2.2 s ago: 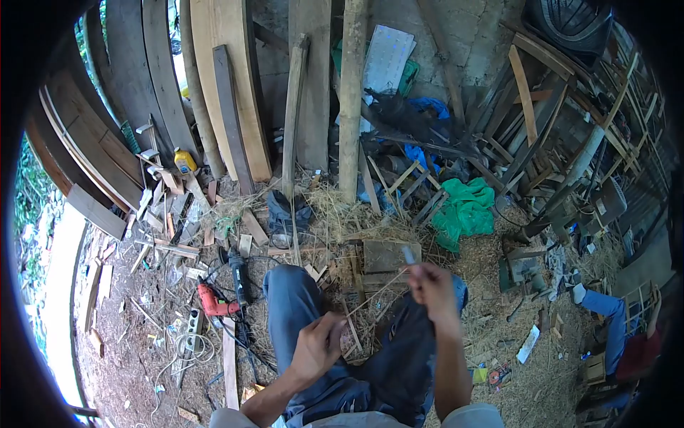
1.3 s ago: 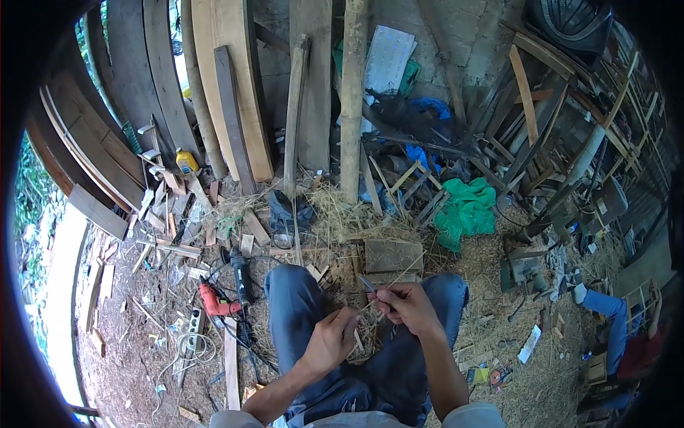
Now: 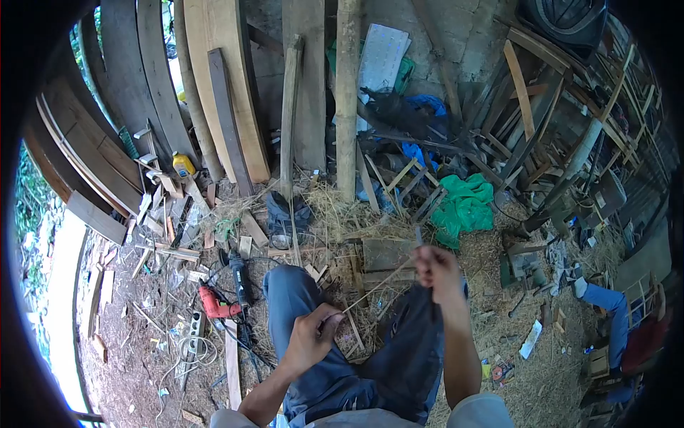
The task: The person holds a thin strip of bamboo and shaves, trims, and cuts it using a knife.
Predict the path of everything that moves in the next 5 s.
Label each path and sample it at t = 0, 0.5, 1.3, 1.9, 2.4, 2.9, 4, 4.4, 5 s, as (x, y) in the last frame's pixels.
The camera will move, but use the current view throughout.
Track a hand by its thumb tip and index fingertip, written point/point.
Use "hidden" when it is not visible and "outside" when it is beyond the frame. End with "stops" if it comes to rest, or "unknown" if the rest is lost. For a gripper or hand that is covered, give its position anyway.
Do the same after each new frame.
thin bamboo strip: (376, 287) (380, 287) (379, 291) (376, 287) (357, 289) (323, 248) (366, 292) (366, 263) (382, 257)
knife with dark handle: (422, 251) (394, 273) (397, 271) (391, 271) (452, 238) (379, 264) (402, 259) (389, 262) (369, 275)
left hand: (338, 318)/(338, 315) (342, 320)/(343, 318) (343, 323)/(346, 324) (343, 321)/(344, 319) (324, 321)/(325, 322) (336, 264)/(337, 262) (357, 304)/(358, 303) (355, 282)/(357, 282) (363, 284)/(365, 283)
right hand: (424, 250)/(414, 250) (395, 275)/(383, 277) (398, 271)/(388, 276) (388, 274)/(378, 280) (450, 237)/(438, 242) (371, 261)/(367, 259) (393, 256)/(392, 259) (393, 264)/(383, 264) (373, 275)/(370, 280)

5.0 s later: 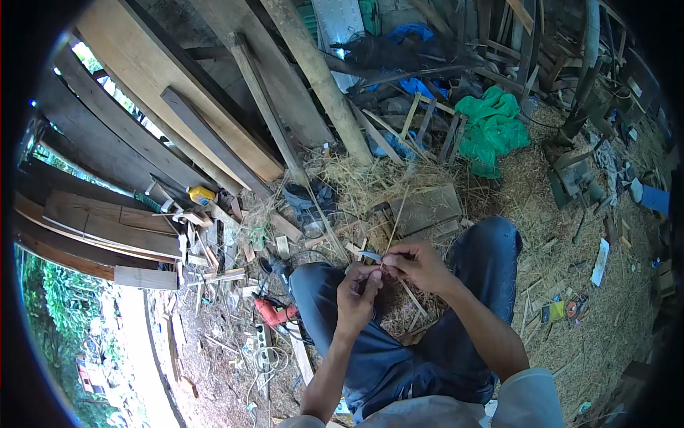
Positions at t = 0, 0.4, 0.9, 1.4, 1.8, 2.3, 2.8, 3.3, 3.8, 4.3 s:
thin bamboo strip: (393, 233) (392, 240) (372, 233) (329, 239) (388, 245) (389, 246) (400, 249) (396, 257) (392, 261) (377, 254)
knife with dark handle: (382, 260) (381, 262) (377, 266) (380, 264) (391, 263) (399, 239) (398, 246) (420, 220) (448, 189) (383, 277)
left hand: (378, 273)/(381, 270) (375, 281)/(376, 278) (365, 272)/(367, 272) (347, 266)/(348, 270) (383, 282)/(384, 276) (384, 287)/(385, 281) (388, 293)/(390, 286) (380, 304)/(383, 295) (374, 311)/(377, 303) (365, 299)/(368, 285)
right hand: (386, 259)/(386, 265) (387, 261)/(387, 266) (384, 264)/(393, 268) (388, 273)/(395, 260) (394, 272)/(398, 265) (411, 237)/(417, 236) (413, 242)/(415, 239) (431, 223)/(435, 222) (443, 204)/(449, 208) (387, 267)/(390, 264)

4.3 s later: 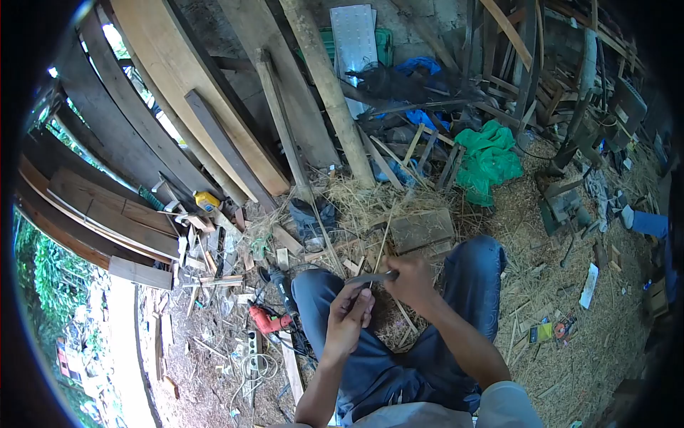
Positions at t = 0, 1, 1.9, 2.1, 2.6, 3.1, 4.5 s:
thin bamboo strip: (381, 253) (391, 256) (394, 262) (388, 255) (385, 252) (391, 257) (391, 265)
knife with dark handle: (383, 276) (384, 272) (390, 268) (377, 281) (380, 275) (380, 280) (393, 255)
left hand: (367, 291)/(371, 280) (376, 298)/(381, 279) (381, 301)/(387, 282) (377, 294)/(381, 275) (377, 292)/(381, 275) (379, 295)/(384, 288) (381, 300)/(385, 274)
right hand: (387, 268)/(389, 266) (396, 262)/(399, 261) (399, 265)/(402, 265) (385, 279)/(389, 279) (388, 270)/(393, 269) (390, 272)/(395, 271) (405, 252)/(409, 252)

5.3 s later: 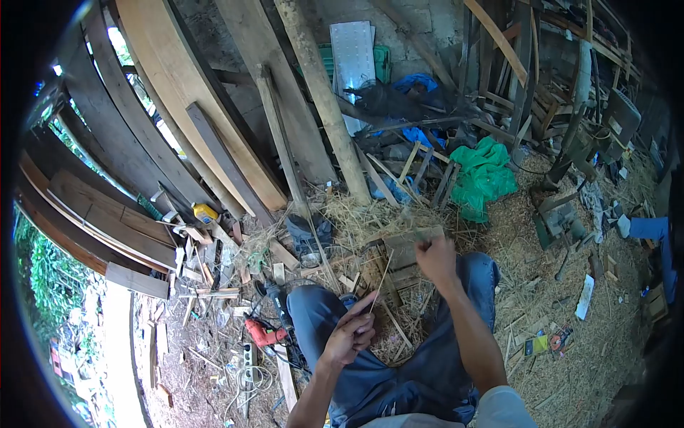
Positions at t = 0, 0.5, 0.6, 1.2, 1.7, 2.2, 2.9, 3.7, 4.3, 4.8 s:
thin bamboo strip: (382, 282) (381, 272) (384, 269) (386, 281) (361, 272) (378, 276) (382, 278) (374, 276) (381, 277) (372, 286)
knife with dark handle: (422, 242) (377, 287) (373, 296) (389, 269) (392, 253) (371, 285) (373, 285) (385, 282) (378, 290) (411, 259)
left hand: (368, 318)/(373, 294) (369, 309)/(372, 288) (370, 310)/(376, 287) (373, 316)/(379, 292) (355, 302)/(363, 302) (364, 303)/(370, 305) (365, 306)/(373, 311) (361, 305)/(369, 309) (370, 307)/(374, 308) (358, 318)/(365, 321)
right hand: (420, 245)/(425, 247) (387, 283)/(391, 281) (384, 287)/(388, 285) (399, 272)/(401, 273) (398, 265)/(392, 266) (378, 288)/(369, 294) (381, 287)/(382, 292) (387, 281)/(383, 282) (382, 289)/(382, 296) (412, 251)/(405, 253)

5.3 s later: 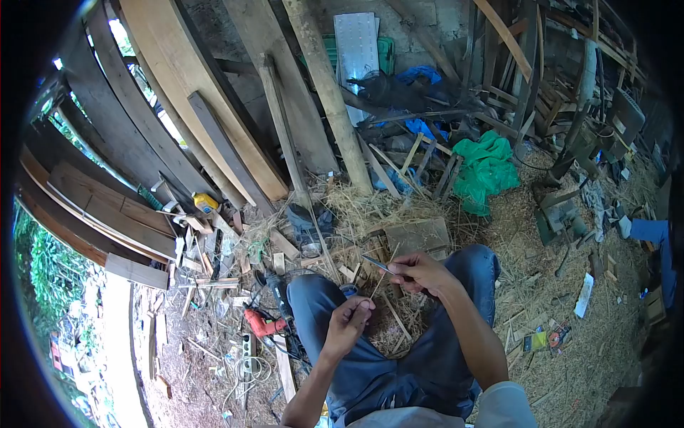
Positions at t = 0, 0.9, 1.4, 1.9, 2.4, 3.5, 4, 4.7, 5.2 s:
thin bamboo strip: (383, 274) (380, 266) (384, 275) (383, 270) (374, 266) (367, 265) (380, 266) (378, 275) (380, 273)
knife with dark handle: (389, 271) (373, 281) (400, 252) (388, 261) (366, 285) (385, 268) (382, 273) (390, 262) (385, 265)
left hand: (367, 302)/(373, 306) (363, 297)/(369, 304) (370, 299)/(375, 305) (369, 301)/(373, 306) (362, 295)/(371, 301) (357, 293)/(366, 295) (367, 300)/(371, 304) stops
right hand: (393, 266)/(389, 274) (377, 279)/(370, 283) (403, 248)/(395, 252) (391, 261)/(386, 267) (370, 287)/(364, 292) (384, 268)/(377, 270) (384, 273)/(374, 276) (392, 261)/(388, 264) (389, 273)/(383, 275)

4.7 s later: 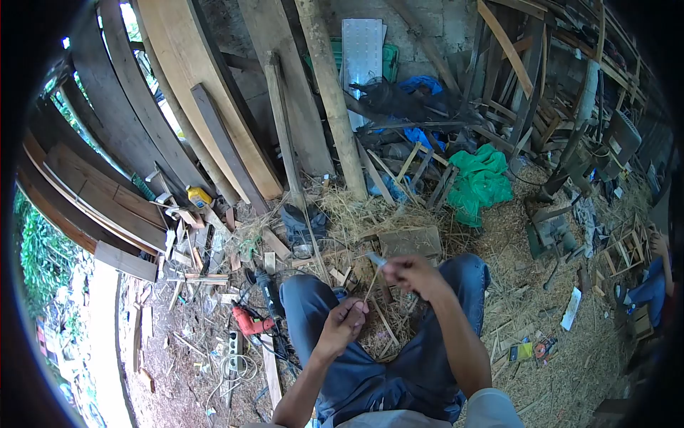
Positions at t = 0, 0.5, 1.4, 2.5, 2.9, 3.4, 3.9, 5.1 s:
thin bamboo strip: (374, 278) (376, 277) (345, 273) (381, 271) (386, 271) (388, 269) (388, 274) (380, 270)
knife with dark handle: (386, 266) (381, 269) (378, 273) (388, 260) (390, 259) (373, 284) (391, 265) (383, 266)
left hand: (361, 303)/(366, 312) (359, 306)/(364, 312) (343, 269)/(345, 267) (352, 304)/(353, 302) (356, 305)/(358, 308) (361, 304)/(366, 307) (363, 310)/(367, 312) (368, 304)/(371, 305)
right hand: (388, 266)/(383, 268) (385, 277)/(379, 279) (380, 275)/(374, 278) (400, 255)/(390, 258) (394, 264)/(387, 269) (376, 287)/(377, 293) (391, 268)/(394, 272) (386, 267)/(383, 275)

